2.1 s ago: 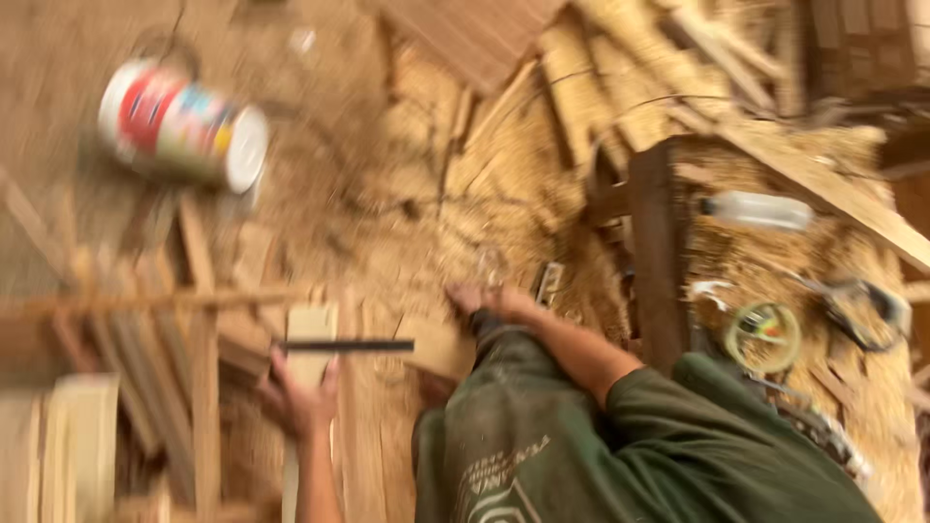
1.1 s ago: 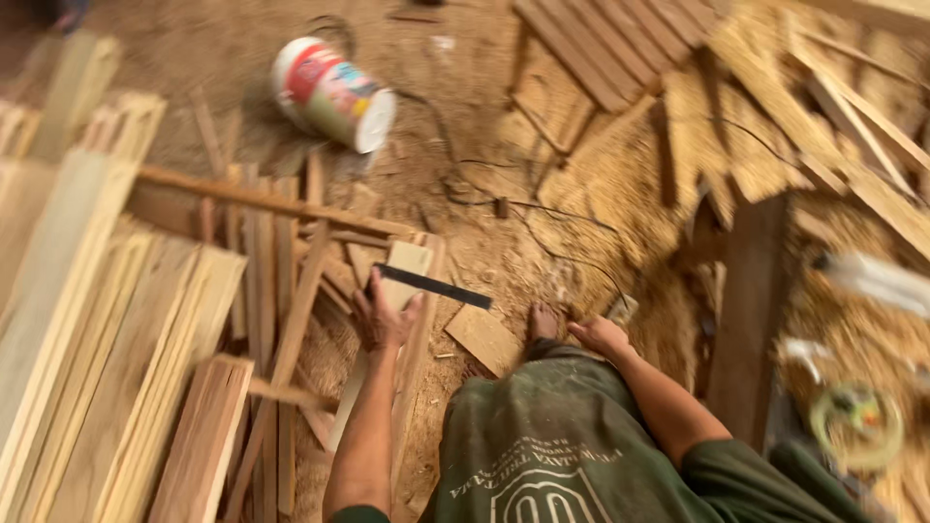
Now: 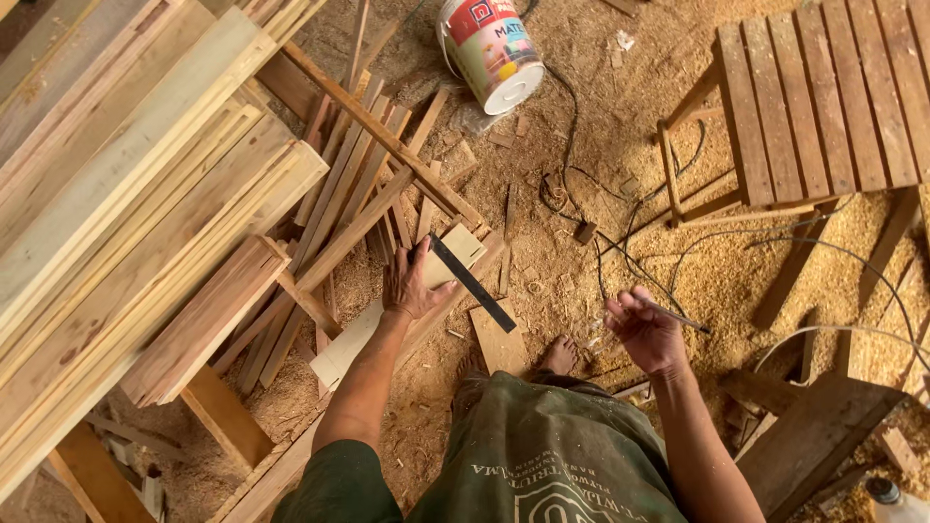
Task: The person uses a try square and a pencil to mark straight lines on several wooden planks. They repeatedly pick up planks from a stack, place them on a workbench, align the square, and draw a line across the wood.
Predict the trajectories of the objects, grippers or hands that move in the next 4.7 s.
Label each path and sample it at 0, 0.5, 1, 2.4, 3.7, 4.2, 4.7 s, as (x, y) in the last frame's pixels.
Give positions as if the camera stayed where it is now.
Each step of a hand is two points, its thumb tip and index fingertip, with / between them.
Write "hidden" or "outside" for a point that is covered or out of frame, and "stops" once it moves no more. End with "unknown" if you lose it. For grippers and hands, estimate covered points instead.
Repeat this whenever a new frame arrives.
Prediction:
metal try square with black handle: (464, 275) (466, 271) (465, 274) (464, 280) (464, 276) (464, 269) (459, 240)
dark pencil: (671, 314) (676, 323) (681, 332) (499, 276) (488, 262) hidden hidden
short pale plank with slotted ends: (395, 308) (398, 303) (402, 301) (406, 304) (403, 303) (402, 299) (397, 288)
left hand: (453, 287)/(422, 234) (463, 283)/(426, 228) (454, 291)/(427, 234) (452, 290)/(430, 240) (458, 286)/(433, 237) (463, 284)/(432, 233) (466, 270)/(431, 210)
right hand: (639, 291)/(634, 294) (902, 464)/(831, 382) (663, 299)/(636, 290) (499, 268)/(493, 269) (484, 252)/(476, 254) (500, 266)/(504, 282) (487, 264)/(488, 281)

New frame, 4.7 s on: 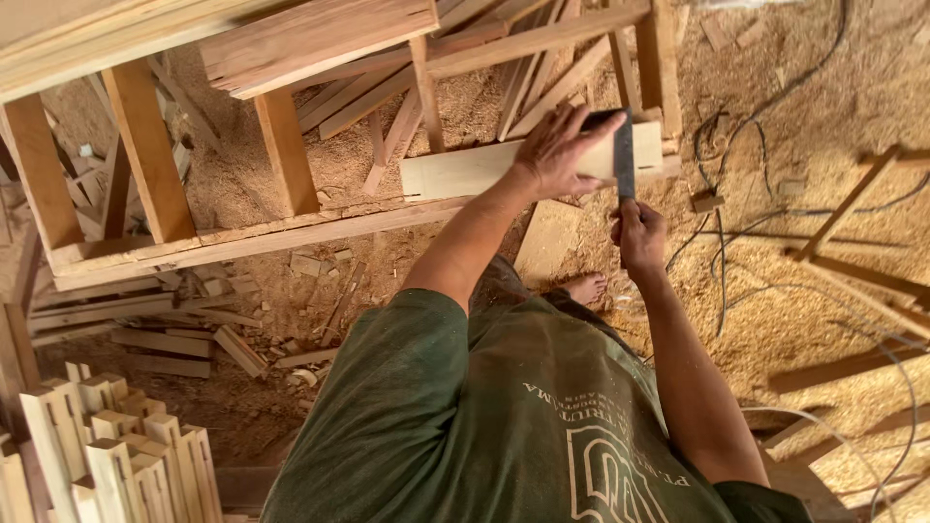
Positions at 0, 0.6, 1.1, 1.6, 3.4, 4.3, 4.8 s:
metal try square with black handle: (623, 157) (799, 256) (734, 283) (693, 269) (472, 370) (439, 340) (429, 305)
short pale plank with slotted ends: (526, 163) (531, 157) (411, 122) (330, 41) hidden hidden hidden
left hand: (607, 196)/(630, 104) (544, 194)/(557, 139) (401, 88)/(445, 92) (376, 77)/outside (102, 418)/(75, 454) (432, 341)/(425, 338) (421, 308)/(415, 307)
right hand: (625, 200)/(610, 215) (760, 291)/(737, 291) (703, 311)/(694, 310) (665, 291)/(654, 292) (453, 375)/(446, 370) unknown

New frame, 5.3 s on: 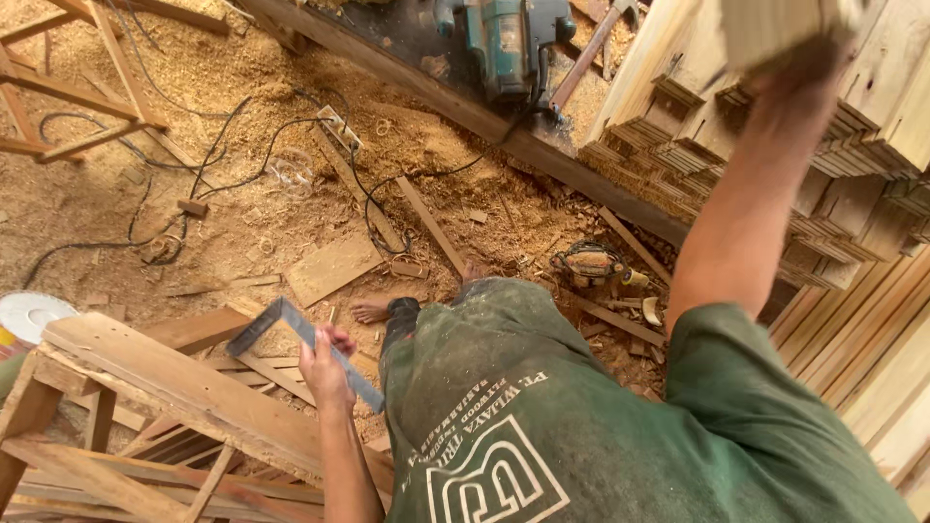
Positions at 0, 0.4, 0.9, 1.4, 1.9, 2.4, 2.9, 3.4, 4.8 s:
metal try square with black handle: (308, 333) (215, 248) (149, 372) (130, 443) (181, 438) (184, 388) (146, 385) (67, 304) (126, 323)
dark pencil: hidden (426, 218) (225, 293) hidden hidden hidden hidden (102, 320) (206, 215)
short greenish-tan plank with slotted ends: (788, 29) (426, 110) (95, 291) (79, 421) (140, 396) (141, 371) (95, 370) (65, 404) (141, 380)
left hand: (318, 330)/(328, 327) (260, 256)/(262, 250) (111, 359)/(119, 389) (120, 422)/(106, 451) (203, 457)/(184, 447) (203, 386)/(192, 416) (147, 382)/(143, 416) (83, 361)/(84, 347) (155, 346)/(46, 364)
right hand: outside (443, 125)/(426, 88) (148, 244)/(124, 244) (65, 378)/(102, 387) (96, 392)/(130, 403) unknown

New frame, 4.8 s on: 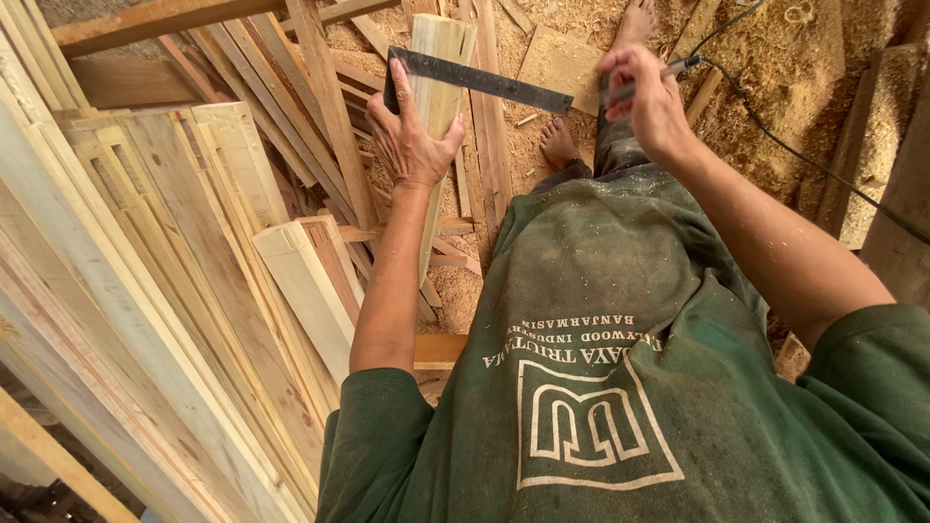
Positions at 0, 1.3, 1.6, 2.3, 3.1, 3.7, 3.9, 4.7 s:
metal try square with black handle: (468, 77) (458, 72) (455, 66) (441, 56) (478, 44) (468, 40) (473, 50) (498, 74)
dark pencil: (657, 76) (520, 64) (499, 37) (507, 31) outside outside hidden hidden
short greenish-tan plank with slotted ends: (432, 145) (437, 141) (441, 134) (443, 113) (423, 157) (423, 148) (423, 152) (417, 160)
left hand: (457, 114)/(387, 53) (476, 108)/(400, 49) (484, 106)/(403, 44) (485, 104)/(403, 32) (472, 94)/(392, 19) (469, 89)/(385, 9) (468, 90)/(381, 11) (431, 109)/(393, 65)
right hand: (634, 58)/(604, 81) (500, 47)/(483, 56) (478, 26)/(465, 37) (471, 23)/(460, 27) outside outside outside (550, 38)/outside

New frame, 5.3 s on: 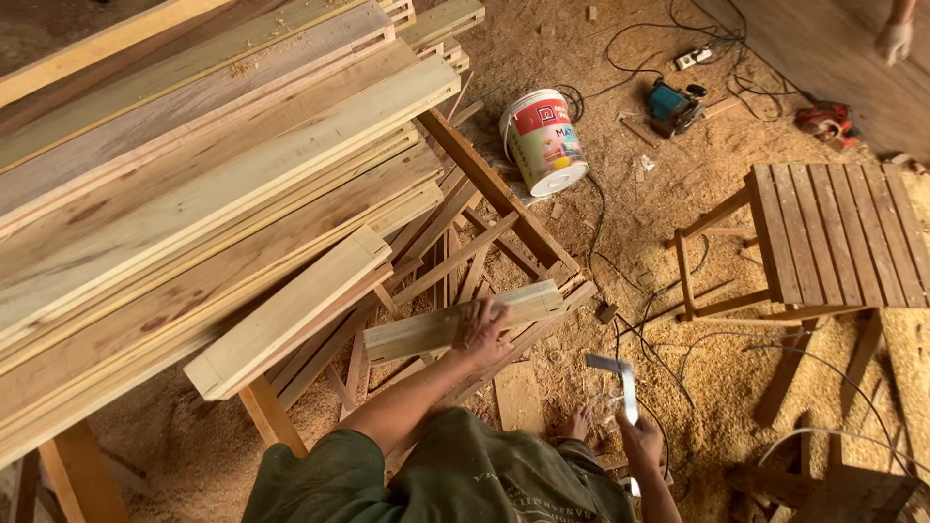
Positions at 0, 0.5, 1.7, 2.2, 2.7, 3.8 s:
metal try square with black handle: (628, 392) hidden (479, 288) (412, 339) (454, 334) (430, 430)
dark pencil: hidden hidden (486, 310) (398, 346) (424, 339) (423, 449)
short greenish-tan plank with slotted ends: (462, 323) (457, 321) (463, 313) (463, 313) (463, 313) (476, 288)
left hand: (514, 349)/(512, 301) (508, 336)/(493, 277) (478, 332)/(474, 342) (420, 350)/(421, 355) (454, 348)/(451, 362) (448, 438)/(453, 446)
right hand: (612, 411)/(617, 423) (675, 445)/(688, 461) (485, 313)/(486, 290) (426, 360)/(420, 374) (496, 395)/(506, 395) (497, 307)/(459, 278)

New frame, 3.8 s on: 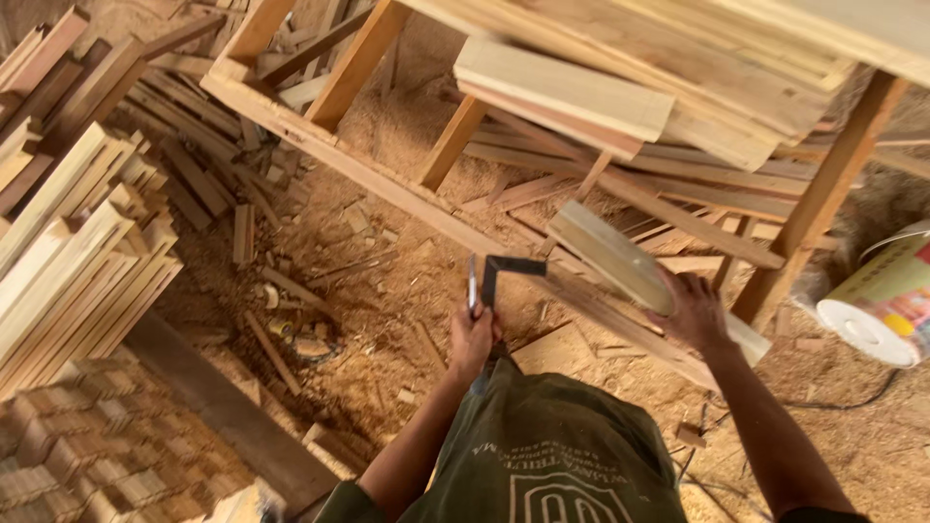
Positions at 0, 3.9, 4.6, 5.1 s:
metal try square with black handle: (490, 288) (511, 265) (494, 224) (482, 192)
dark pencil: (472, 288) (486, 258) hidden hidden
short greenish-tan plank with slotted ends: (654, 283) (648, 322) (654, 241) (625, 312)
left hand: (489, 307)/(484, 314) (477, 275)/(480, 288) unknown
right hand: (641, 316)/(657, 260) (557, 272)/(592, 236) (610, 255)/(671, 196) (674, 335)/(661, 327)

